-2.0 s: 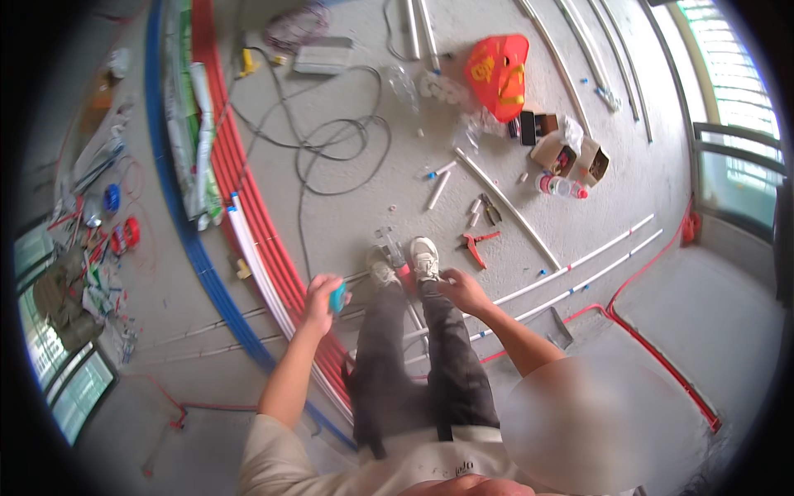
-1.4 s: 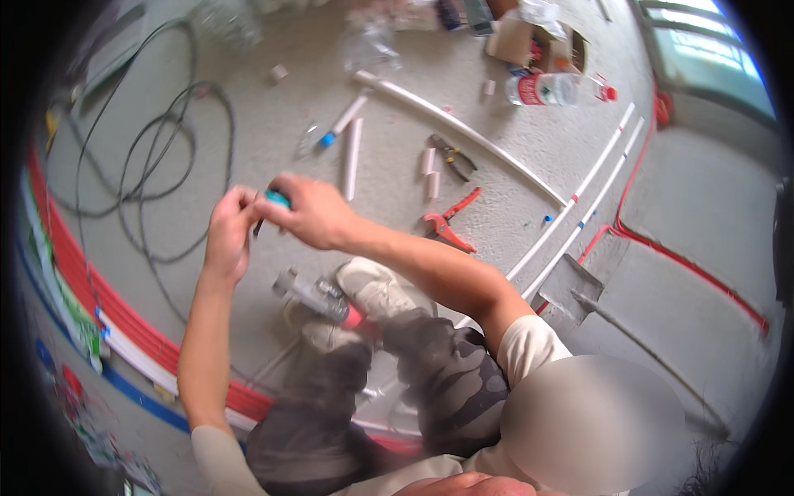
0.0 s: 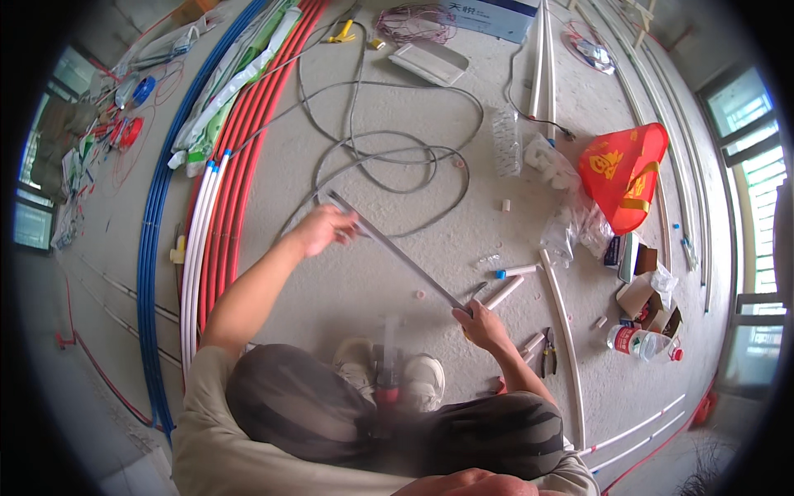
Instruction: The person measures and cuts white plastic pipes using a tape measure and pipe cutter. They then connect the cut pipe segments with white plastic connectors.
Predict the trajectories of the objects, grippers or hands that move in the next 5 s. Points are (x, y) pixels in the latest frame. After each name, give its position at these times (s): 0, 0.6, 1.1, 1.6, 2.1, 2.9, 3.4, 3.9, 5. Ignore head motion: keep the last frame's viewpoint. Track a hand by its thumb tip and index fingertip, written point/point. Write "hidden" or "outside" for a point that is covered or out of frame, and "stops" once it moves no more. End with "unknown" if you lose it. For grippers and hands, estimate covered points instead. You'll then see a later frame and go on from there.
teal and yellow tape measure: (471, 312) (476, 322) (479, 330) stops
bundle of long white pipes with blue caps: (190, 298) (190, 298) (177, 363) (185, 359) (202, 366) (128, 438) (144, 463) hidden hidden
left hand: (352, 214)/(358, 220) (194, 266)/(182, 259) (201, 327)/(182, 323) (205, 344)/(199, 335) (233, 342)/(233, 338) (189, 343)/(175, 336) (163, 431)/(144, 429) unknown
right hand: (456, 312)/(467, 315) (452, 335)/(469, 305) (474, 302)/(478, 268) (449, 263)/(445, 236) (394, 260)/(382, 232) (231, 85)/(217, 88) outside (259, 190)/(246, 172) (691, 108)/(693, 101)

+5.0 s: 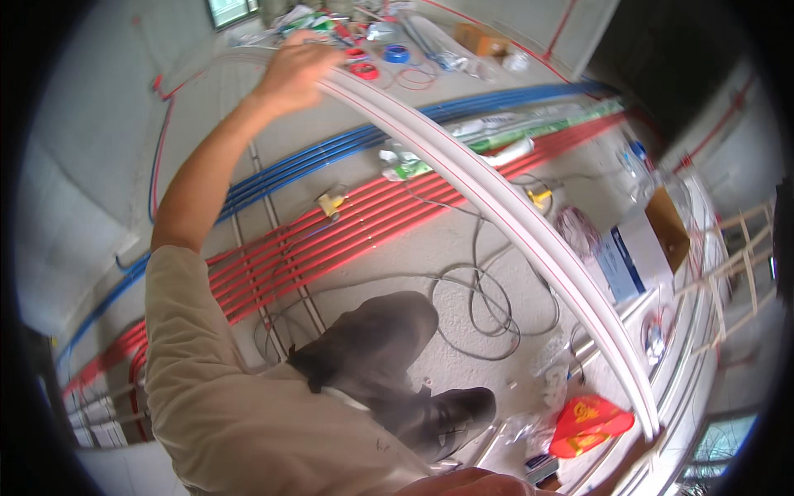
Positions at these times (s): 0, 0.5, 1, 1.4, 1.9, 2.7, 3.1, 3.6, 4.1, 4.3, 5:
teal and yellow tape measure: (435, 429) (435, 429) (435, 429) (435, 429) (435, 429) (435, 429) (435, 429) (435, 429) (453, 427) (469, 395) (462, 419)
bundle of long white pipes with blue caps: (434, 146) (411, 274) (374, 233) (382, 262) (335, 249) (361, 271) (351, 259) stops
medium-length white pipe: (476, 428) (476, 428) (476, 428) (476, 428) (476, 428) (476, 428) (506, 450) (483, 347) (460, 283) (481, 307) (462, 241)
left hand: (334, 71)/(341, 63) (318, 179)/(326, 176) (374, 234)/(377, 231) (329, 217)/(345, 201) (331, 248)/(336, 248) (369, 286)/(398, 279) (380, 304)/(408, 293) (403, 311)/(398, 303) (450, 319)/(448, 315) (453, 351)/(453, 347) (450, 292)/(447, 283)
right hand: (650, 420)/(656, 417) (524, 399)/(530, 392) (493, 397)/(495, 385) (459, 369)/(459, 362) (461, 377)/(468, 354) (457, 489)/(468, 485) (463, 487)/(476, 479) (475, 409)/(490, 398) (447, 426)/(451, 420) (483, 399)/(473, 378) (455, 418)/(467, 403)

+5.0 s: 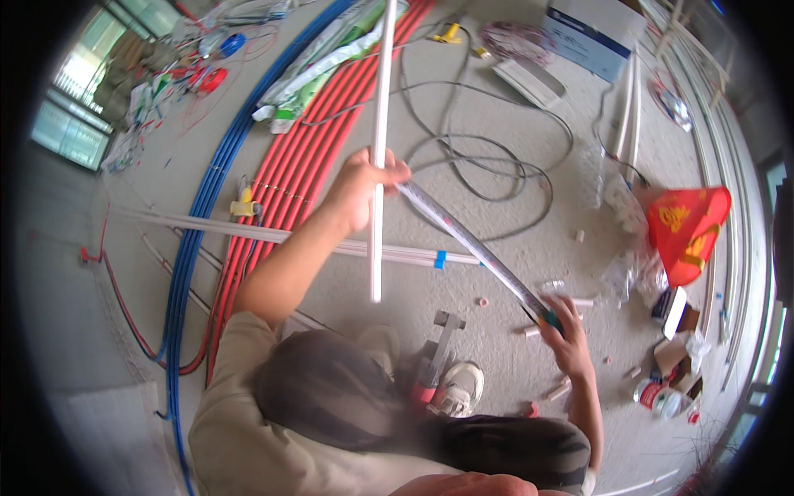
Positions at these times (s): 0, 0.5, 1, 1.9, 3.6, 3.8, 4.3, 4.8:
teal and yellow tape measure: (553, 322) (536, 395) (532, 318) (520, 319) (485, 323) (484, 323) (479, 326) (498, 324)
medium-length white pipe: (381, 112) (353, 100) (453, 143) (460, 149) (346, 136) (341, 133) (337, 157) (351, 117)
left hand: (404, 172)/(391, 165) (372, 156)/(366, 165) (415, 257)/(409, 260) (425, 265)/(416, 270) (358, 164)/(381, 178) (342, 164)/(377, 176) (338, 156)/(373, 169) (368, 181)/(382, 182)
right hand: (545, 328)/(545, 298) (535, 383)/(525, 390) (543, 294)/(527, 298) (532, 294)/(516, 296) (484, 301)/(469, 304) (484, 301)/(469, 304) (473, 307)/(463, 312) (503, 307)/(497, 308)

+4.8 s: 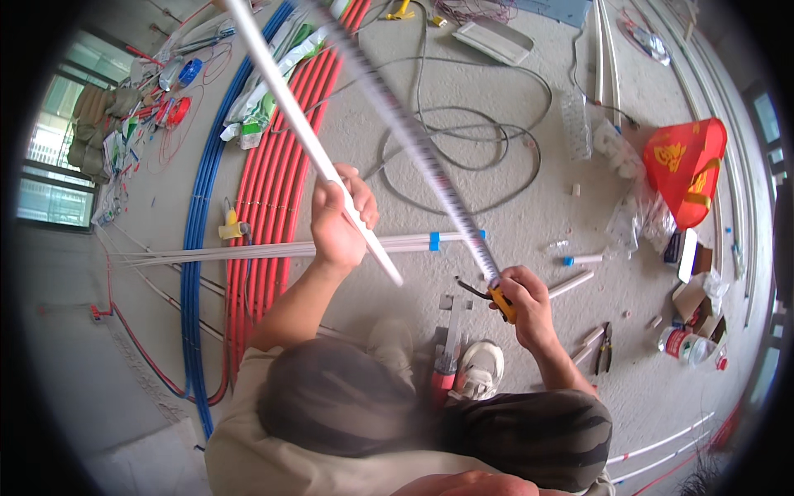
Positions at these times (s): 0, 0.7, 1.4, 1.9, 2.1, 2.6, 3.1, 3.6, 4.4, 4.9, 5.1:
teal and yellow tape measure: (502, 300) (551, 309) (466, 270) (355, 276) (348, 287) (323, 299) (344, 278) (387, 271) (318, 275) (339, 279) (352, 277)
medium-length white pipe: (298, 122) (412, 105) (436, 84) stops
long white pipe with blue cap: hidden hidden hidden hidden (333, 243) (273, 249) (438, 254) (480, 258) (438, 277) (455, 267) (457, 257)
left hand: (331, 182)/(349, 178) (419, 162)/(411, 161) (460, 234)/(477, 240) (355, 233)/(367, 251) (353, 248)/(362, 265) (348, 282)/(340, 285) (378, 263)/(363, 267) (426, 254)/(408, 262) (355, 270)/(358, 257) (379, 276)/(381, 258) (388, 272)/(385, 261)
right hand: (505, 281)/(499, 283) (560, 285)/(554, 286) (464, 280)/(486, 242) (494, 263)/(493, 254) (478, 253)/(475, 234) (452, 243)/(448, 232) (569, 241)/(562, 231) (570, 249)/(562, 237) (645, 248)/(636, 243) (681, 241)/(671, 232) (673, 236)/(661, 225)

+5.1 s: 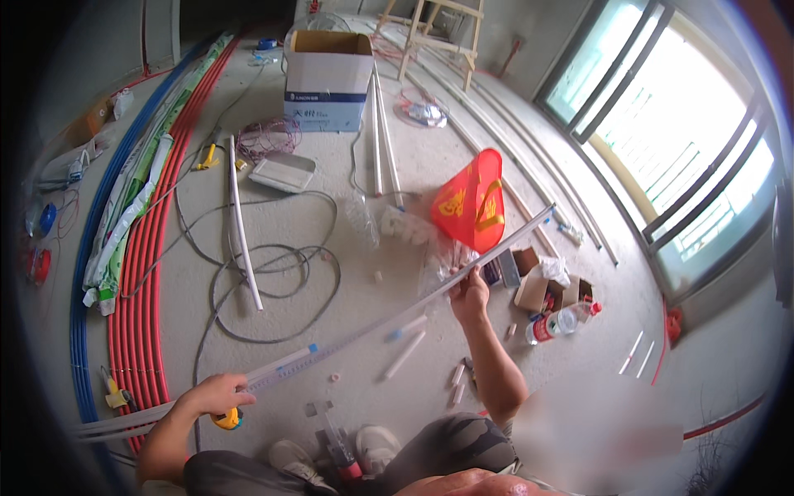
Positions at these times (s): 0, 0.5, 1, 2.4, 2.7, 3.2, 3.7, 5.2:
teal and yellow tape measure: (227, 417) (218, 426) (221, 426) (250, 402) (253, 406) (262, 410) (233, 404) (468, 272)
long white pipe with blue cap: (292, 370) (290, 386) (275, 398) (309, 367) (311, 378) (323, 387) (317, 396) (394, 341)
left hand: (253, 403)/(247, 396) (245, 416)/(242, 421) (249, 414)/(244, 412) (288, 396)/(275, 395) (289, 390)/(277, 403) (300, 395)/(286, 410) (260, 396)/(255, 397) (495, 253)/(485, 269)
right hand: (479, 266)/(463, 266) (505, 252)/(490, 250) (513, 252)/(498, 253) (454, 324)/(452, 310) (422, 325)/(425, 307) (390, 343)/(378, 343) (383, 344)/(378, 348) (362, 354)/(348, 350)

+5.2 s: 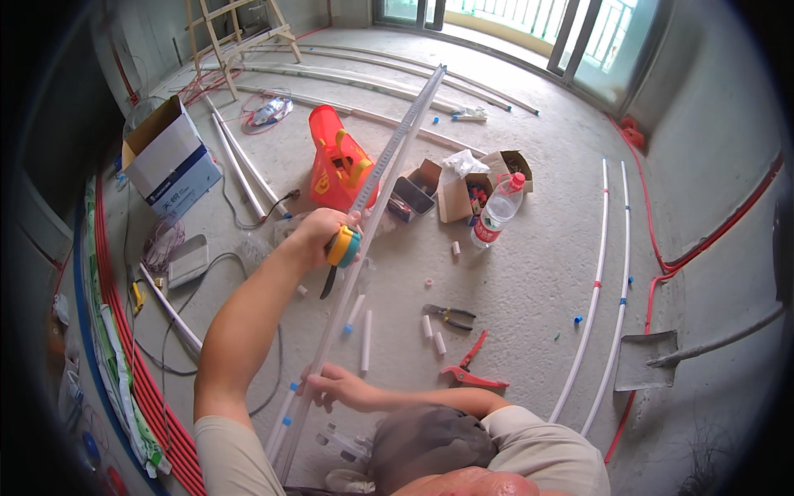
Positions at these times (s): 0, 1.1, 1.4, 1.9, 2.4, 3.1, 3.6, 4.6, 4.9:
teal and yellow tape measure: (344, 246) (277, 453) (284, 460) (291, 444) stops
long white pipe with blue cap: (320, 353) (300, 422) (310, 407) (307, 408) (298, 411) (295, 412) stops
red pipe cutter: (469, 370) (469, 370) (469, 370) (469, 370) (469, 370) (469, 370) (454, 375) (311, 412) (307, 409)
left hand: (357, 208)/(358, 231) (286, 429)/(292, 433) (291, 438)/(299, 438) (297, 421)/(296, 425) (294, 416)/(296, 420) (290, 417)/(291, 420) stops
right hand: (310, 377)/(302, 379) (329, 345)/(319, 351) (341, 323)/(334, 332) (348, 317)/(342, 319) (464, 332)/(467, 296) (475, 332)/(473, 305) (502, 373)/(480, 354) (370, 421)/(352, 400) (364, 420)/(345, 396)

